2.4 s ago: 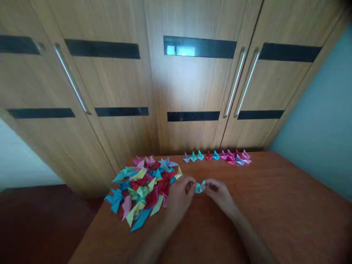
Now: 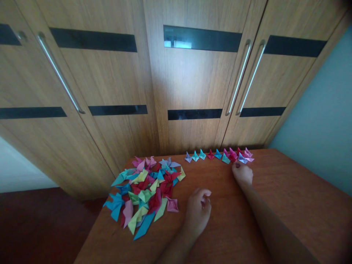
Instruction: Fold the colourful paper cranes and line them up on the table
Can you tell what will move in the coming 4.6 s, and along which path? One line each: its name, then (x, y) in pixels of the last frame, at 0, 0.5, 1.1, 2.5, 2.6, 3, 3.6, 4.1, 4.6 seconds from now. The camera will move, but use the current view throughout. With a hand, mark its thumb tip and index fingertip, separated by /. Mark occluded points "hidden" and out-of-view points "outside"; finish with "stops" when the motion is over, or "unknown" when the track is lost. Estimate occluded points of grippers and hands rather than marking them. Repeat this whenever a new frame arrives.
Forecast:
pink paper crane: (173, 205) (173, 205) (173, 205) (189, 202) (193, 196) (205, 181) (213, 173) (221, 163) (218, 160)
left hand: (207, 201)/(213, 196) (207, 202)/(213, 196) (208, 203)/(215, 197) (179, 206)/(184, 201) (183, 200)/(188, 195) (199, 181)/(201, 177) (198, 184)/(197, 179) (199, 188)/(202, 184) (200, 189)/(204, 185)
right hand: (235, 165)/(234, 165) (236, 165)/(235, 164) (214, 176)/(211, 176) (212, 180)/(208, 181) (212, 181)/(207, 182) (211, 181)/(209, 182) (218, 174)/(216, 174) (223, 167)/(224, 167) (221, 164)/(222, 164)

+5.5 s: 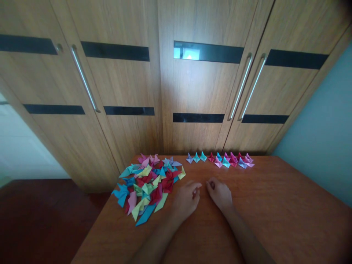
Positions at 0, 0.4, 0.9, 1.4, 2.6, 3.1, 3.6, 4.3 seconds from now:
light green paper crane: (147, 188) (147, 188) (148, 188) (182, 183) (209, 164) stops
left hand: (198, 191)/(204, 187) (145, 181)/(146, 175) (146, 186)/(146, 187) (176, 183)/(175, 183) (209, 167)/(211, 167) (212, 164)/(213, 165) (213, 168)/(213, 165) (164, 180)/(167, 180)
right hand: (209, 183)/(210, 187) (209, 183)/(210, 187) (209, 183)/(210, 187) (202, 182)/(200, 185) (219, 177)/(216, 178) (218, 178)/(215, 179) (218, 177)/(215, 178) (208, 185)/(205, 187)

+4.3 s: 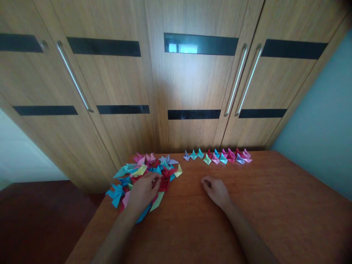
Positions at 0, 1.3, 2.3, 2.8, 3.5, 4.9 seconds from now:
red paper crane: (164, 184) (189, 191) (201, 160) (201, 159) stops
left hand: (159, 180)/(162, 179) (185, 193)/(186, 191) (203, 161)/(203, 160) (202, 162)/(202, 162) (202, 163)/(202, 161) (146, 205)/(147, 200)
right hand: (205, 183)/(202, 185) (194, 188)/(194, 190) (211, 177)/(208, 178) (211, 178)/(207, 179) stops

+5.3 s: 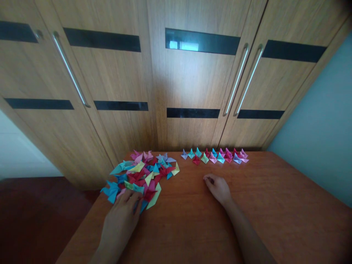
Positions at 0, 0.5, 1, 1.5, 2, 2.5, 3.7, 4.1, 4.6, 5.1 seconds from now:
red paper crane: (147, 194) (182, 183) (191, 182) (193, 181) (193, 163) hidden hidden hidden (190, 159) (191, 159)
left hand: (141, 199)/(142, 199) (172, 186)/(174, 188) (185, 184)/(188, 184) (186, 182)/(187, 179) (191, 166)/(190, 166) (192, 162)/(190, 162) (199, 160)/(200, 161) (198, 160)/(200, 161) (191, 162)/(189, 160) (192, 162)/(188, 157)
right hand: (207, 179)/(204, 180) (195, 183)/(192, 179) (197, 181)/(196, 181) (201, 176)/(199, 183) (207, 173)/(204, 174) stops

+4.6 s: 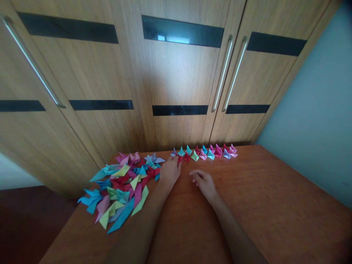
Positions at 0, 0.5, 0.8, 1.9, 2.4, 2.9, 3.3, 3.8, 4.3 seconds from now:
yellow paper crane: (110, 213) (110, 213) (110, 213) hidden (111, 213) (115, 204) (170, 194) (181, 186) (183, 187)
left hand: (180, 162)/(179, 160) (181, 162)/(177, 157) (181, 161)/(178, 157) (128, 198)/(130, 188) (108, 220)/(109, 210) (109, 213)/(109, 203) (168, 194)/(171, 192) (174, 192)/(176, 188) (176, 194)/(181, 193)

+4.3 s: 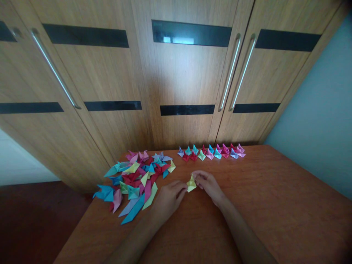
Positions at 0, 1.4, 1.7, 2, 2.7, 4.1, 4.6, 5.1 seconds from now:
yellow paper crane: (191, 184) (184, 164) (184, 161) stops
yellow paper crane: (172, 167) (172, 167) (172, 167) (172, 167) (172, 167) (172, 167) (181, 172) (194, 185)
left hand: (185, 190)/(189, 190) (181, 168)/(181, 169) (182, 165)/(182, 166) (183, 165)/(183, 166) (171, 168)/(169, 167) (169, 171)/(168, 169) (172, 176)/(173, 176) (187, 187)/(189, 187)

